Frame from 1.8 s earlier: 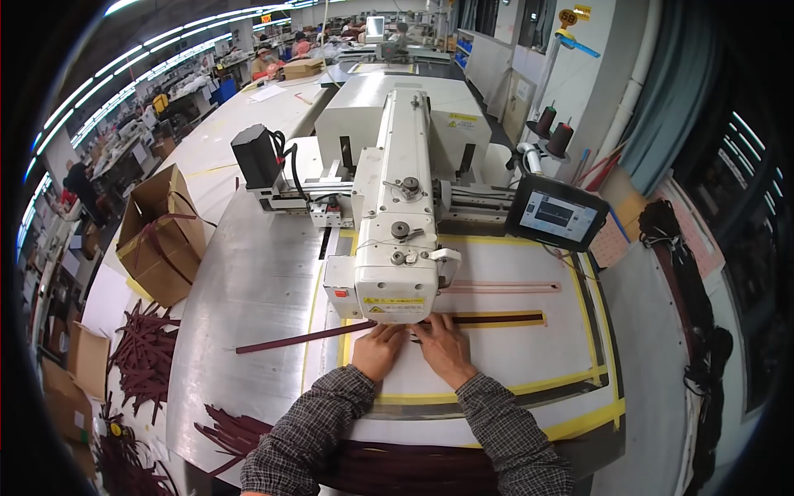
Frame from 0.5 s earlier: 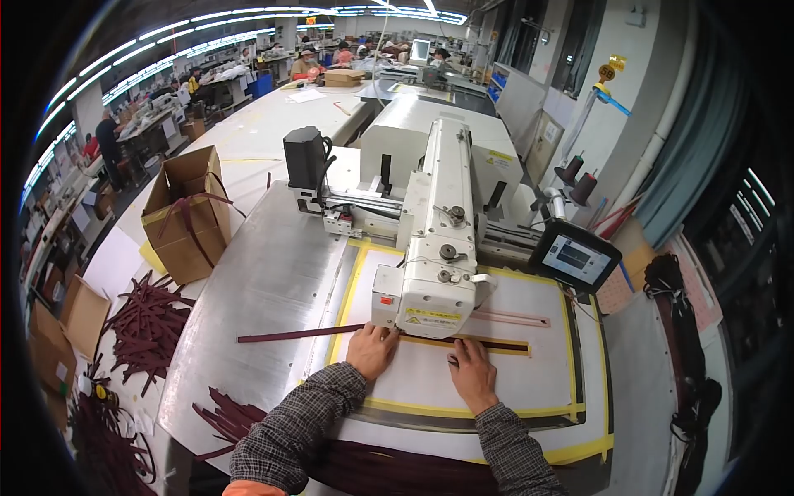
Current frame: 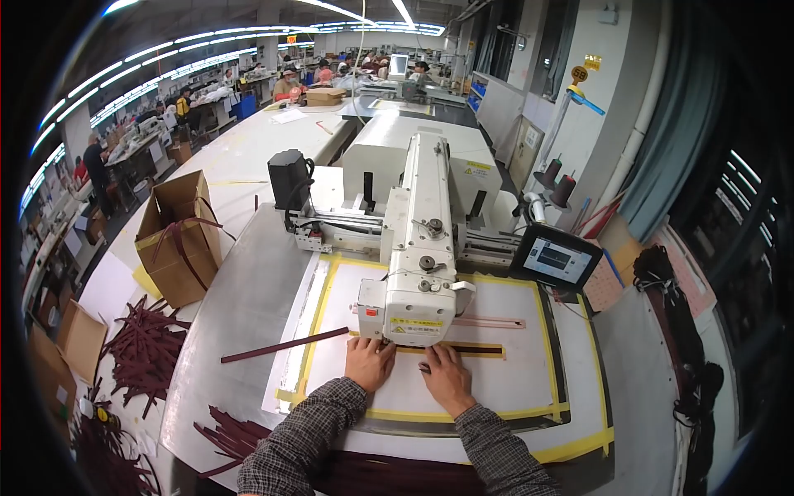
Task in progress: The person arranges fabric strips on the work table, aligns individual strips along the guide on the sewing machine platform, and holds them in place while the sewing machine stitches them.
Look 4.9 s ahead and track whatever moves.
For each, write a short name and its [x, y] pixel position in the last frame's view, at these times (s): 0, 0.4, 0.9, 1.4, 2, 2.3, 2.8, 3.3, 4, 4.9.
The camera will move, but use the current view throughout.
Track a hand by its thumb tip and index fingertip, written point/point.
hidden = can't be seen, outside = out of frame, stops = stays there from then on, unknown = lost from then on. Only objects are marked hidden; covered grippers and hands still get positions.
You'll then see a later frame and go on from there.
short maroon fabric strip: [285, 345] [285, 345] [285, 345] [285, 345] [285, 345] [285, 345] [285, 345] [222, 340] [206, 327] hidden
maroon fabric strip: [433, 348] [418, 346] [403, 346] [386, 345] [364, 342] [353, 339] [343, 337] [350, 338] [350, 338] [371, 381]
small dark thread snips: [424, 367] [445, 366] [425, 365] [447, 368] [427, 367] [422, 365] [434, 376] [479, 410] hidden [302, 414]
left hand: [392, 355]/[394, 347] [380, 354]/[383, 343] [395, 359]/[398, 347] [376, 357]/[381, 344] [387, 358]/[391, 347] [395, 359]/[399, 351] [385, 359]/[391, 348] [265, 324]/[261, 315] [220, 319]/[217, 312] [284, 403]/[281, 390]
right hand: [424, 368]/[430, 349] [443, 367]/[449, 348] [424, 366]/[431, 348] [444, 368]/[449, 350] [427, 364]/[432, 349] [421, 364]/[425, 351] [431, 376]/[432, 364] [469, 409]/[471, 399] [463, 401]/[455, 395] [287, 402]/[291, 398]

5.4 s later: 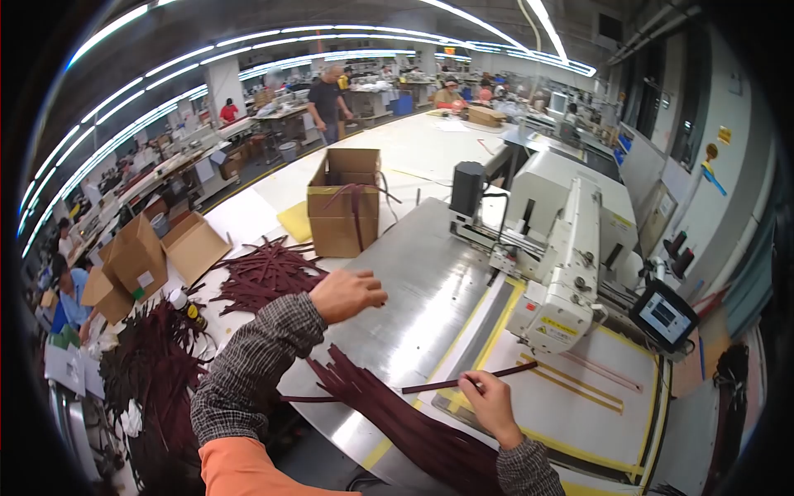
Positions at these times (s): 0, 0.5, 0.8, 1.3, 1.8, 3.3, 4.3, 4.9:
maroon fabric strip: [471, 379] [477, 380] [472, 378] [444, 339] stops
long maroon fabric strip: hidden hidden hidden hidden [467, 436] [571, 417] [589, 428] [587, 429]
small dark thread snips: hidden hidden hidden [487, 444] [484, 446] hidden [529, 420] [528, 424]
left hand: [375, 305]/[375, 298] [441, 394]/[446, 374] [436, 376]/[445, 371] [432, 369]/[438, 365] [449, 432]/[457, 425] [491, 382]/[498, 377] [512, 407]/[515, 401] [508, 415]/[511, 414]
right hand: [462, 382]/[464, 377] [500, 434]/[502, 428] [502, 447]/[507, 443] [480, 446]/[486, 441] [479, 451]/[485, 440] [618, 437]/[623, 430] [519, 415]/[521, 411] [515, 419]/[519, 415]

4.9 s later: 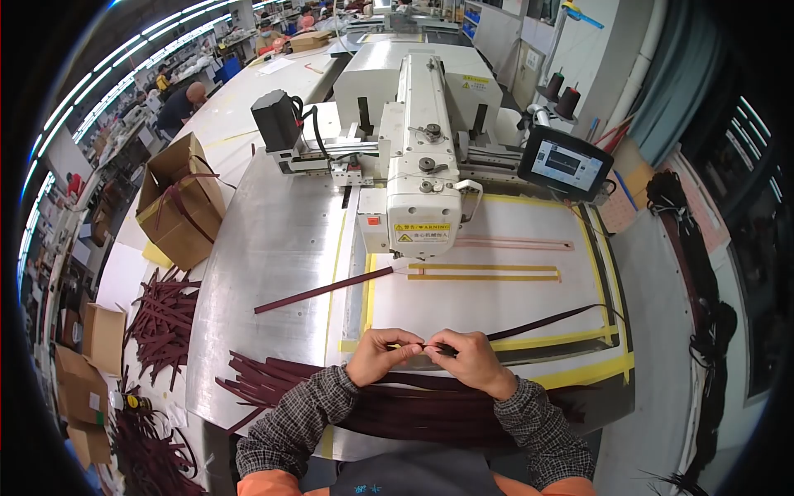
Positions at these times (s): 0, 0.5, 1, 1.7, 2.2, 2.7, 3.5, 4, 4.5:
long maroon fabric strip: [521, 329] [518, 328] [528, 315] [528, 289] [527, 288] [527, 288] [526, 286] [528, 286] [551, 286]
small dark thread snips: [445, 351] [446, 353] [448, 318] hidden hidden hidden [442, 268] [444, 266] hidden
left hand: [418, 349]/[422, 345] [416, 352]/[419, 350] [416, 325]/[419, 320] [412, 278]/[415, 269] [418, 279]/[421, 267] [414, 283]/[422, 270] stops
right hand: [427, 352]/[430, 345] [426, 354]/[432, 349] [432, 317]/[437, 313] [430, 267]/[435, 263] [425, 264]/[433, 259] [424, 264]/[432, 256] [433, 269]/[439, 265] [435, 273]/[441, 264] [647, 299]/[650, 294]

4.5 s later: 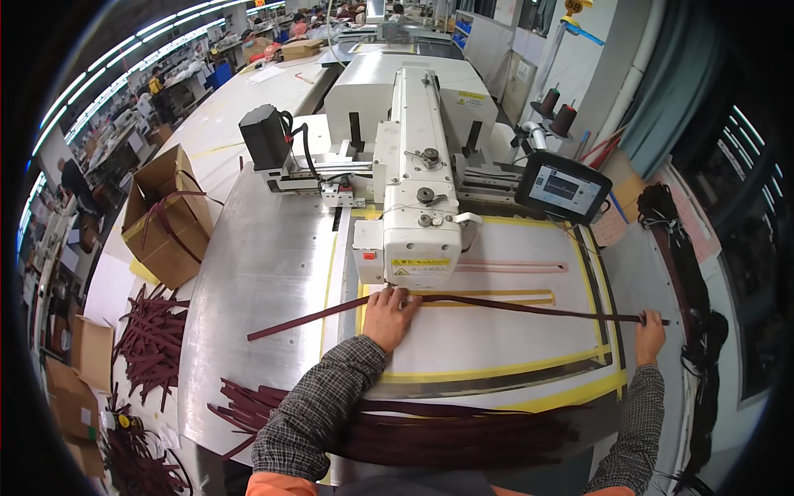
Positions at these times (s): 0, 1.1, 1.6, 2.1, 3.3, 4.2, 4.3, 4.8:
long maroon fabric strip: [546, 311] [465, 383] [454, 378] [452, 375] [448, 377] [470, 359] [466, 355] [491, 304]
small dark thread snips: hidden hidden hidden hidden [452, 289] [473, 287] [472, 288] [538, 290]
right hand: [640, 318]/[644, 313] [454, 294]/[462, 296] [442, 292]/[450, 295] [436, 292]/[447, 296] [446, 295]/[458, 296] [464, 294]/[474, 297] [464, 295]/[474, 296] [523, 295]/[533, 296]

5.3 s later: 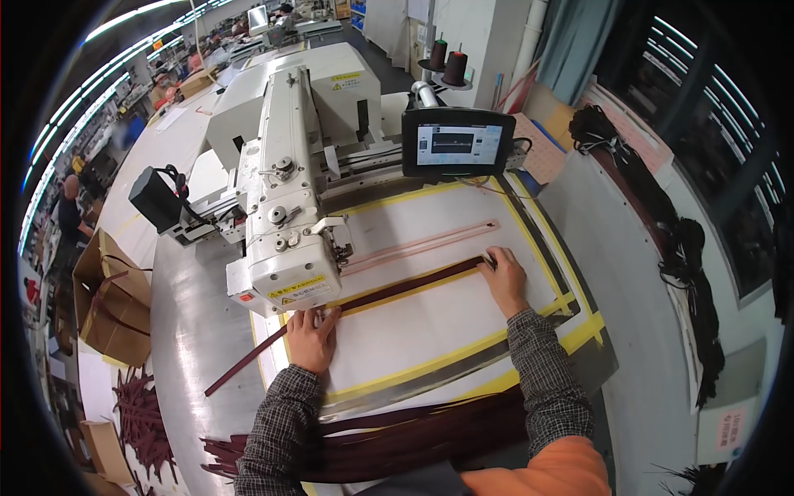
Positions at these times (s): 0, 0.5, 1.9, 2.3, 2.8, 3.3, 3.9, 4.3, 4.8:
long maroon fabric strip: [409, 285] [405, 288] [405, 287] [402, 289] [397, 283] [397, 284] [378, 289] [366, 293] [347, 298]
small dark thread snips: [489, 259] [481, 281] [391, 309] [361, 323] [349, 321] [347, 321] [366, 316] [350, 323] [373, 315]
left hand: [331, 325]/[338, 307] [331, 326]/[338, 308] [331, 326]/[335, 308] [326, 326]/[327, 312] [333, 328]/[327, 307] [338, 327]/[329, 305] [320, 328]/[315, 308] [323, 324]/[314, 307] [308, 326]/[302, 310]
right hand: [481, 265]/[488, 255] [483, 280]/[479, 263] [393, 304]/[395, 290] [360, 321]/[355, 302] [347, 322]/[344, 297] [348, 325]/[344, 300] [364, 316]/[365, 294] [347, 322]/[347, 298] [366, 314]/[372, 292]

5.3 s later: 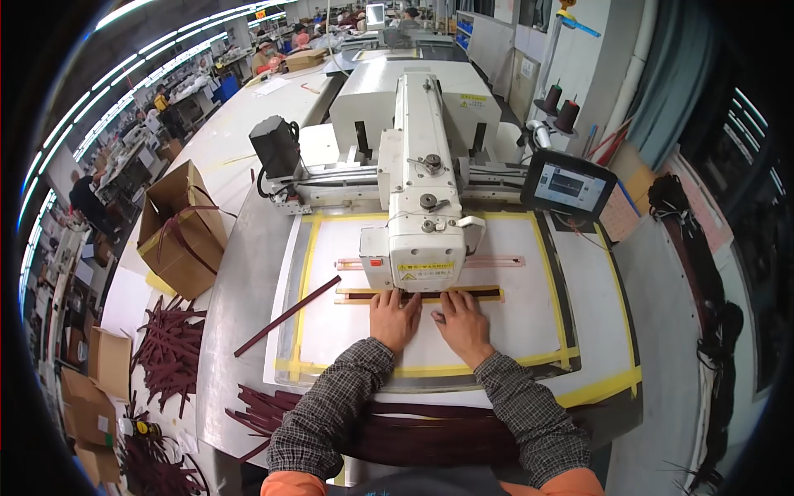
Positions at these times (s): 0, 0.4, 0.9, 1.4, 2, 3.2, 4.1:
long maroon fabric strip: [423, 295] [407, 295] [391, 295] [371, 296] [356, 296] [387, 295] [385, 296]
small dark thread snips: [438, 317] [458, 315] [440, 317] [441, 321] [422, 321] hidden [466, 291]
left hand: [417, 308]/[416, 294] [401, 309]/[403, 293] [415, 309]/[416, 294] [418, 310]/[422, 294] [404, 311]/[410, 294] [426, 310]/[427, 290] [428, 307]/[427, 297]
right hand: [434, 316]/[445, 294] [452, 314]/[464, 294] [436, 315]/[448, 294] [436, 319]/[443, 300] [421, 319]/[425, 301] [460, 301]/[460, 287] [461, 293]/[468, 289]

